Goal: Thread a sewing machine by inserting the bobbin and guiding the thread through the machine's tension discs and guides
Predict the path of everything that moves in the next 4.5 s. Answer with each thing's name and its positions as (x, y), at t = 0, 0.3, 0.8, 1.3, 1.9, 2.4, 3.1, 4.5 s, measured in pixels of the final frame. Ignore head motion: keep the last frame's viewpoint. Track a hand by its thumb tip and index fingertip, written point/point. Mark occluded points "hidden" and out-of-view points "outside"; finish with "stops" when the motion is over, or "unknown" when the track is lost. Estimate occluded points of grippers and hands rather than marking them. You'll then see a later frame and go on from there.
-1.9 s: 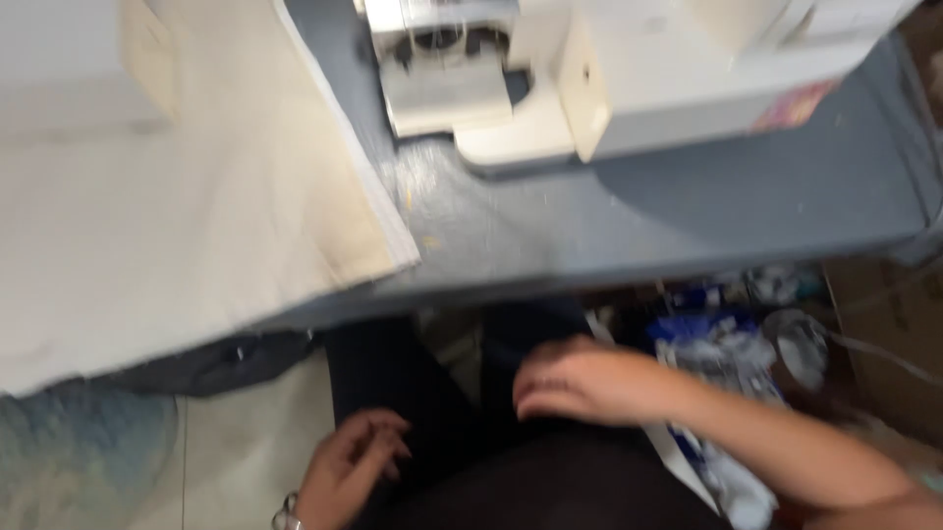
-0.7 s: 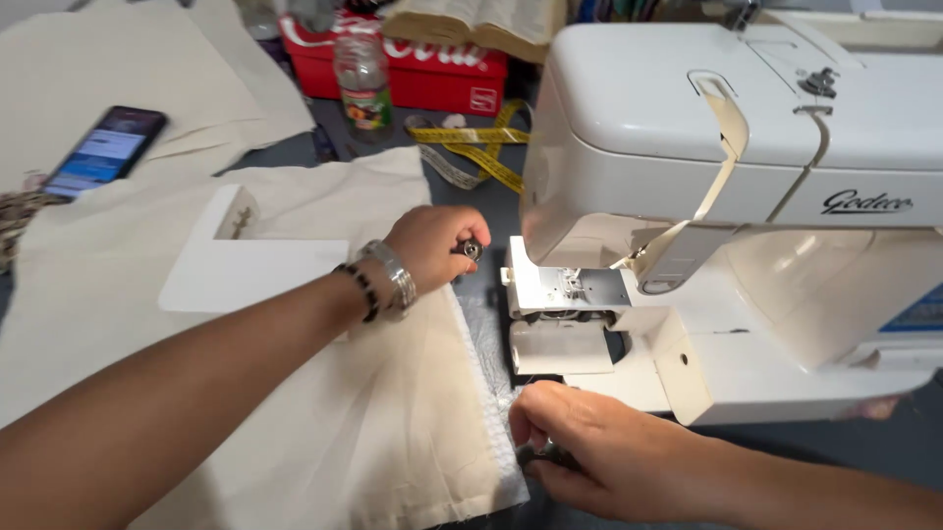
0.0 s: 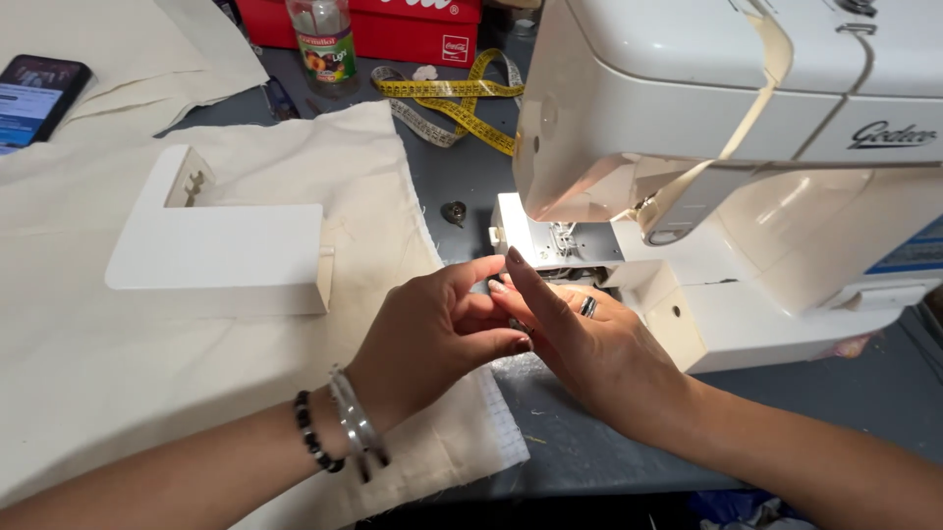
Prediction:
small metal bobbin: hidden (546, 318) (523, 302) (528, 300) outside outside outside outside
thin white thread: hidden hidden (518, 345) (576, 351) (598, 447) (604, 512) (602, 493) (594, 487)
left hand: (530, 345)/(527, 267) (542, 336)/(549, 285) (519, 318)/(526, 287) (522, 318)/(527, 279) outside outside outside outside/(582, 525)
right hand: (531, 327)/(522, 267) (563, 335)/(558, 300) (556, 233)/(585, 240) (645, 382)/(634, 374) (650, 499)/(617, 513) outside outside outside

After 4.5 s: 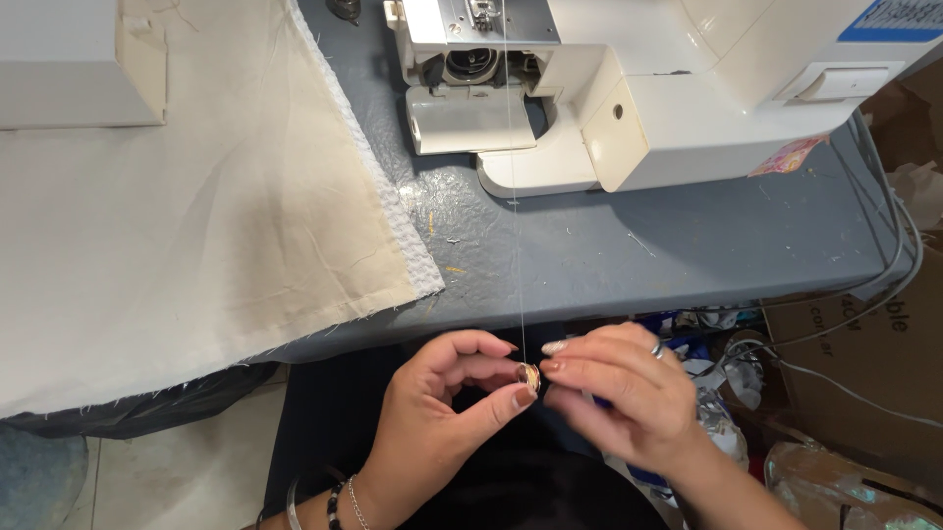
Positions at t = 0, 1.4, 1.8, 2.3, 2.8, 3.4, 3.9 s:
small metal bobbin: (529, 378) (508, 373) (505, 370) (538, 358) (541, 303) (552, 277) (549, 228)
thin white thread: (522, 317) (509, 301) (505, 296) (516, 267) (525, 227) (545, 202) (535, 155)
left hand: (530, 395)/(508, 356) (514, 402)/(494, 374) (510, 401)/(452, 365) (547, 383)/(474, 361) (548, 350)/(470, 288) (563, 300)/(496, 285) (539, 244)/(477, 218)
right hand: (549, 390)/(554, 367) (510, 383)/(507, 354) (506, 384)/(508, 356) (573, 324)/(548, 296) (546, 323)/(539, 290) (577, 255)/(544, 250) (544, 249)/(539, 213)

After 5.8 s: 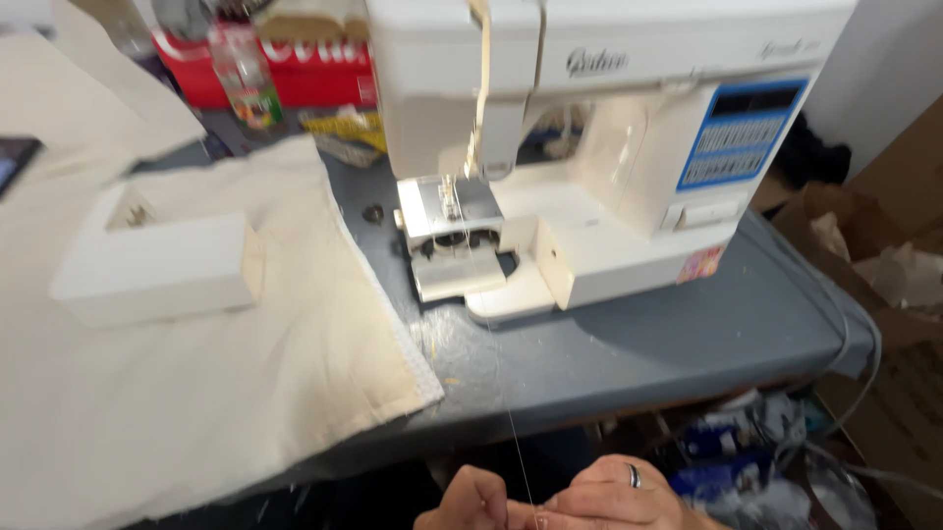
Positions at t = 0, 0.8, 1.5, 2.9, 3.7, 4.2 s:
small metal bobbin: (539, 523) (515, 473) hidden hidden outside outside
thin white thread: (520, 459) (502, 411) (495, 365) hidden (688, 68) (676, 49)
left hand: (519, 522)/outside (521, 514)/(464, 460) (513, 449)/(488, 425) (894, 457)/(847, 462) (647, 88)/(662, 112) (620, 70)/(647, 97)
right hand: (571, 509)/(554, 493) (520, 488)/(510, 454) (507, 435)/(502, 425) outside outside outside

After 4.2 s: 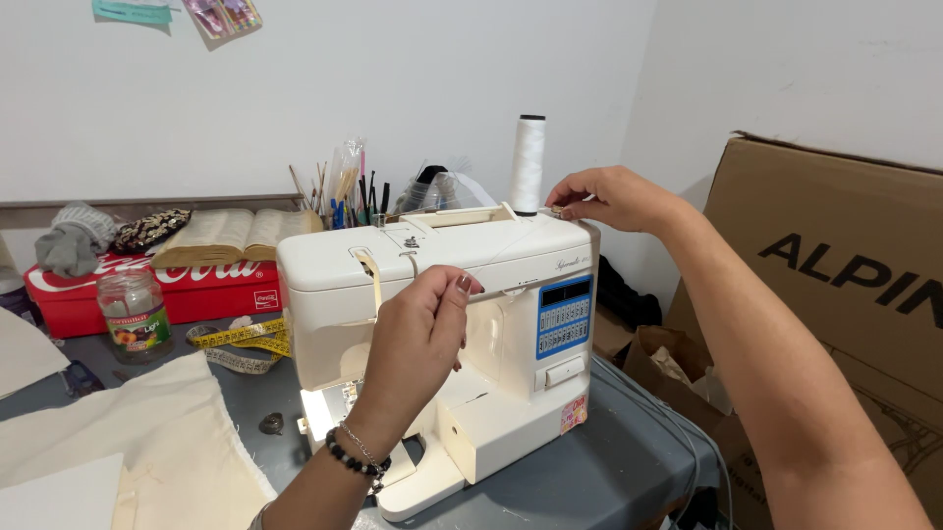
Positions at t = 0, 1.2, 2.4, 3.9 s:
left hand: (456, 283)/(478, 295) (448, 277)/(472, 286) (578, 275)/(603, 283) (507, 367)/(466, 325)
right hand: (561, 215)/(550, 203) (568, 195)/(562, 191) (561, 209)/(555, 201) (565, 207)/(565, 209)

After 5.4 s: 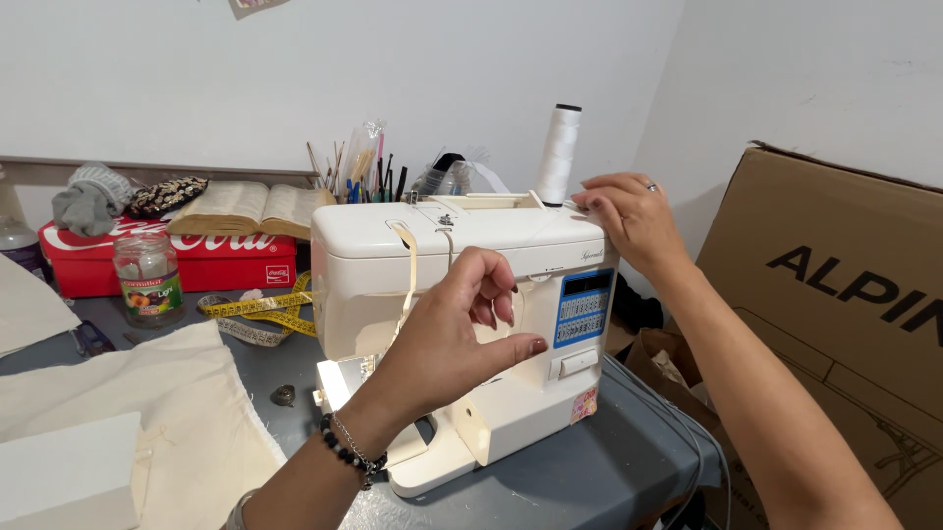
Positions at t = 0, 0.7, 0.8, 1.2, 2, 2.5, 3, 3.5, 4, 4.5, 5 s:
left hand: (540, 346)/(506, 297) (530, 328)/(504, 292) (528, 323)/(503, 290) (529, 325)/(502, 292) (536, 326)/(504, 295) (544, 348)/(523, 307) (548, 350)/(525, 307) (534, 352)/(519, 298) (531, 342)/(505, 297) (537, 346)/(508, 297) (537, 351)/(514, 295)
right hand: (595, 193)/(576, 200) (584, 197)/(577, 198) (590, 191)/(576, 195) (584, 197)/(585, 200) (589, 199)/(587, 198) (595, 195)/(577, 198) (594, 201)/(580, 203) (593, 186)/(589, 198) (631, 230)/(598, 220) (620, 204)/(593, 197) (588, 189)/(581, 194)

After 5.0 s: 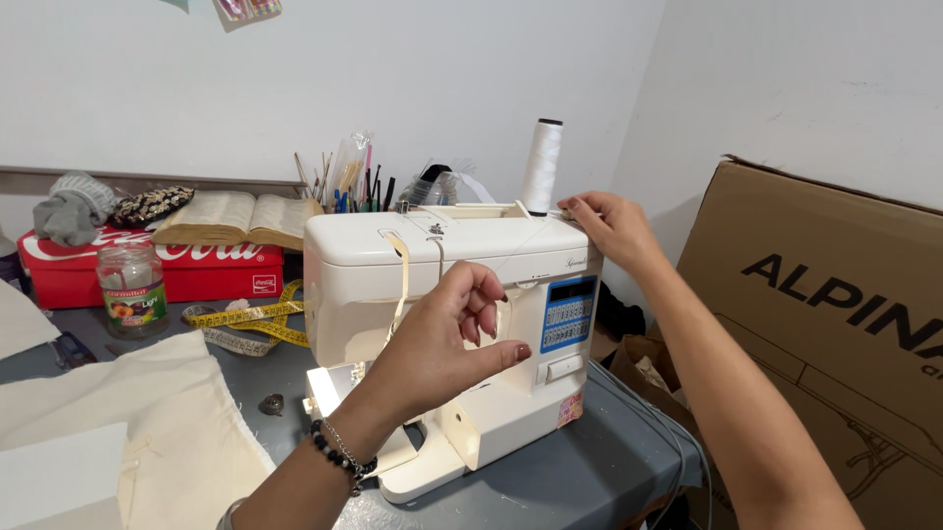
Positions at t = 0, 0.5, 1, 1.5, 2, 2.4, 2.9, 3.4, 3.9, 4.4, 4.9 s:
small metal bobbin: (567, 213) (574, 215) (573, 216) (570, 213) (570, 213) (570, 213) (567, 216) (574, 195) (573, 207) (568, 215) (565, 216)
left hand: (523, 354)/(500, 300) (531, 362)/(508, 305) (532, 352)/(505, 294) (528, 354)/(504, 294) (526, 354)/(501, 295) (525, 351)/(499, 294) (475, 279)/(466, 265) (452, 295)/(463, 296) (447, 288)/(448, 310) (448, 259)/(459, 297) (478, 287)/(473, 279)
right hand: (570, 200)/(564, 204) (580, 202)/(577, 209) (576, 185)/(568, 208) (602, 193)/(582, 231) (592, 247)/(571, 251) (628, 211)/(599, 209) (570, 212)/(565, 210) (579, 189)/(573, 187) (577, 202)/(570, 195) (575, 207)/(563, 202) (576, 208)/(566, 215)

